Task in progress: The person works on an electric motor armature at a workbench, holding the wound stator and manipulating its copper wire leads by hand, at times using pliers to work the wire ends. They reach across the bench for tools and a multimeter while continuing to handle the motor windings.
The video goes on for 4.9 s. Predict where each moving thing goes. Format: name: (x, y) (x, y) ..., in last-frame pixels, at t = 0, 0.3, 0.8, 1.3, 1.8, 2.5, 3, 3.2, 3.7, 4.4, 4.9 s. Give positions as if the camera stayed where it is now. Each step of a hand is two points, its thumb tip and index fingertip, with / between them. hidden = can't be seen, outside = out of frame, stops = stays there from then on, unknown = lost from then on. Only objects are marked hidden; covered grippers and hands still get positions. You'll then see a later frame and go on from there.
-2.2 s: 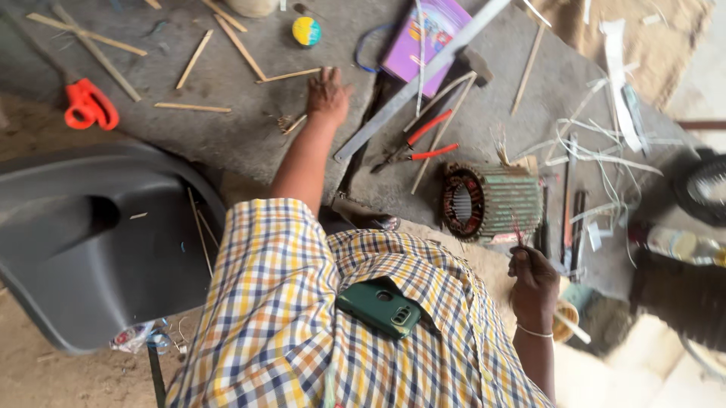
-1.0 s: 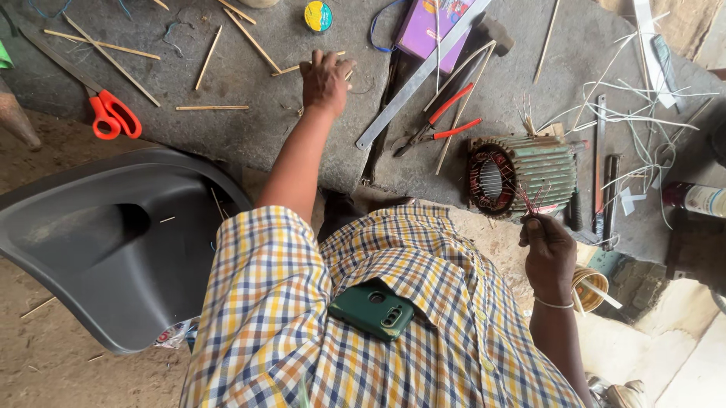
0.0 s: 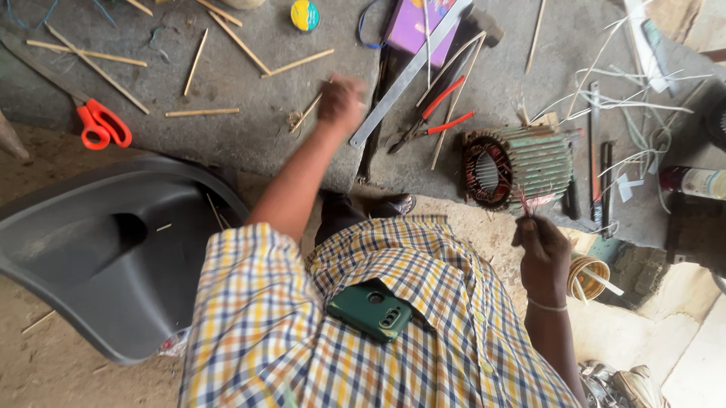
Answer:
bundle of copper wire strands: (525, 205) (496, 167) (419, 165) (434, 136) (425, 128) (360, 76) (357, 64) (371, 69) (439, 161) (430, 148) (431, 143)
left hand: (360, 97)/(367, 96) (475, 199)/(476, 194) (418, 190)/(416, 188) (321, 124)/(300, 119) (293, 113)/(285, 116) (352, 128)/(360, 117) (346, 81)/(341, 79) (291, 40)/(299, 44) outside (108, 62)/(116, 55) (186, 17)/(188, 11)
right hand: (528, 221)/(517, 224) (497, 186)/(486, 188) (430, 182)/(418, 185) (442, 151)/(437, 160) (425, 144)/(417, 149) (374, 97)/(359, 100) (369, 89)/(363, 92) (382, 92)/(376, 95) (432, 181)/(426, 180) (424, 168)/(419, 167) (423, 165)/(419, 163)

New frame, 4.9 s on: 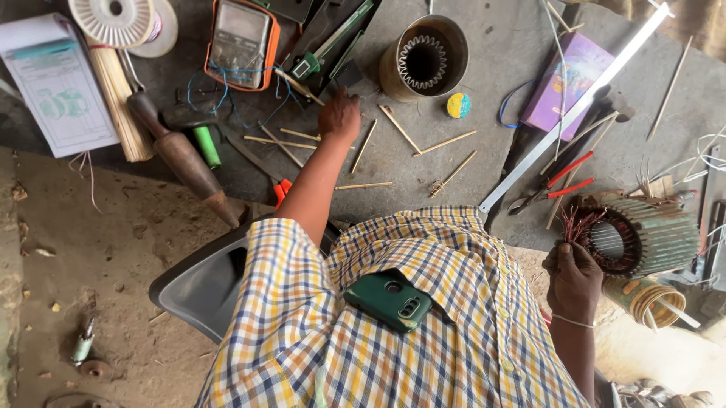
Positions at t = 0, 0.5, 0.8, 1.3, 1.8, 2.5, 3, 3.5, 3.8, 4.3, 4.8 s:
bundle of copper wire strands: (573, 227) (575, 238) (574, 235) (579, 249) (563, 267) (553, 289) (545, 275) (560, 282) (553, 283) (546, 216) (484, 127)
smooth cylindrical steel stator: (422, 61) (425, 61) (449, 85) (446, 91) (439, 94) (408, 154) stops
left hand: (353, 101)/(352, 95) outside (479, 40)/(485, 14) (506, 84)/(508, 71) (477, 133)/(477, 126) (374, 182)/(385, 193) (353, 176)/(356, 179) (367, 61)/(389, 47) (369, 69)/(375, 63) (374, 57)/(370, 50) (473, 141)/(476, 136)
right hand: (564, 246)/(558, 241) (569, 255)/(560, 253) (569, 254)/(561, 251) (573, 271)/(565, 265) (554, 281)/(546, 275) (543, 304)/(537, 299) (538, 289)/(532, 283) (551, 295)/(543, 290) (543, 299)/(536, 295) (539, 233)/(531, 229) (484, 150)/(478, 141)

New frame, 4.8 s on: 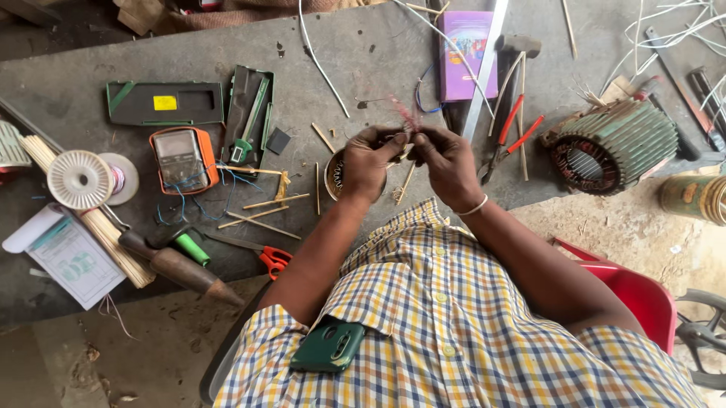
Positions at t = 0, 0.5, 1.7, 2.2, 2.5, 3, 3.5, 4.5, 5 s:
bundle of copper wire strands: (408, 121) (455, 138) (435, 157) (408, 160) (406, 158) (456, 152) (517, 182) (443, 111) (442, 124)
left hand: (405, 136)/(406, 131) (457, 159)/(459, 150) (438, 179)/(444, 161) (416, 169)/(416, 157) (419, 168)/(416, 162) (463, 168)/(465, 159) (372, 97)/(376, 96) (427, 123)/(426, 127) (434, 142)/(429, 141)
right hand: (419, 138)/(412, 133) (466, 158)/(466, 152) (436, 181)/(439, 170) (433, 175)/(420, 170) (422, 175)/(416, 178) (465, 169)/(457, 171) (517, 199)/(510, 204) (450, 128)/(439, 130) (450, 139)/(438, 135)

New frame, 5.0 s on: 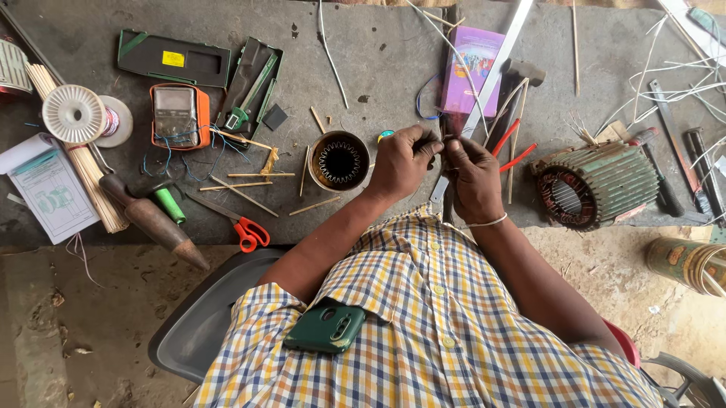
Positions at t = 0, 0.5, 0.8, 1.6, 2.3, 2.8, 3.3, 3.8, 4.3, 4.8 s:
bundle of copper wire strands: (449, 128) (448, 134) (455, 138) (423, 174) (432, 180) (426, 168) (518, 189) (515, 186) (479, 152) (375, 149)
left hand: (439, 142)/(435, 141) (447, 130)/(444, 131) (449, 137)/(444, 124) (429, 173)/(429, 178) (424, 182)/(418, 176) (413, 156)/(410, 148) (270, 107)/(266, 103) (271, 111)/(270, 107) (275, 129)/(279, 133) (368, 170)/(366, 160)
right hand: (454, 143)/(444, 139) (450, 148)/(442, 145) (461, 151)/(449, 146) (433, 185)/(425, 177) (439, 183)/(438, 190) (451, 173)/(441, 174) (533, 206)/(532, 208) (530, 204)/(530, 213) (491, 171)/(488, 173) (400, 163)/(394, 161)

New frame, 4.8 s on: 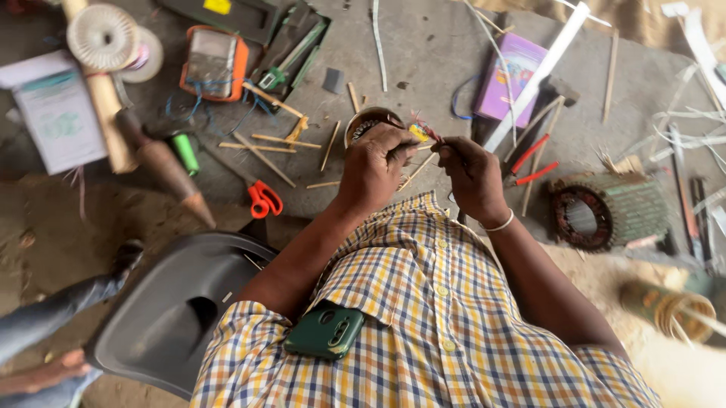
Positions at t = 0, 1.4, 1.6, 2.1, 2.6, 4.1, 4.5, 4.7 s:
bundle of copper wire strands: (424, 129) (359, 316) (331, 333) (391, 361) (424, 357) (433, 391) (424, 376) (427, 392)
left hand: (417, 146)/(417, 136) (342, 316)/(353, 306) (340, 338)/(337, 330) (414, 405)/(393, 404) (426, 385)/(420, 371) (428, 397)/(432, 386) (432, 397)/(420, 396) (436, 404)/(428, 401)
right hand: (442, 149)/(435, 146) (376, 304)/(378, 309) (351, 317)/(350, 321) (379, 330)/(383, 332) (422, 341)/(422, 342) (438, 387)/(431, 387) (424, 365)/(435, 359) (438, 379)/(428, 377)

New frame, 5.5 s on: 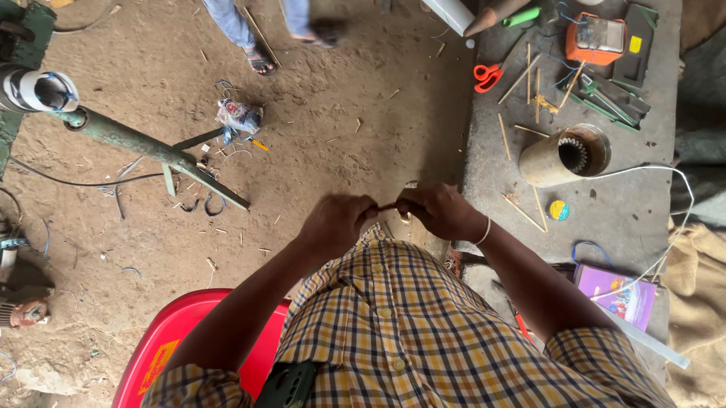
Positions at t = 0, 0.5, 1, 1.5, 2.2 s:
bundle of copper wire strands: (387, 207) (388, 204) (364, 197) (322, 125) outside
left hand: (373, 213)/(373, 211) (368, 210)/(364, 204) (346, 204)/(354, 217) (293, 141)/(301, 136) outside
right hand: (404, 207)/(402, 210) (411, 204)/(405, 200) (386, 189)/(380, 183) (340, 117)/(348, 120) (296, 4)/(297, 23)

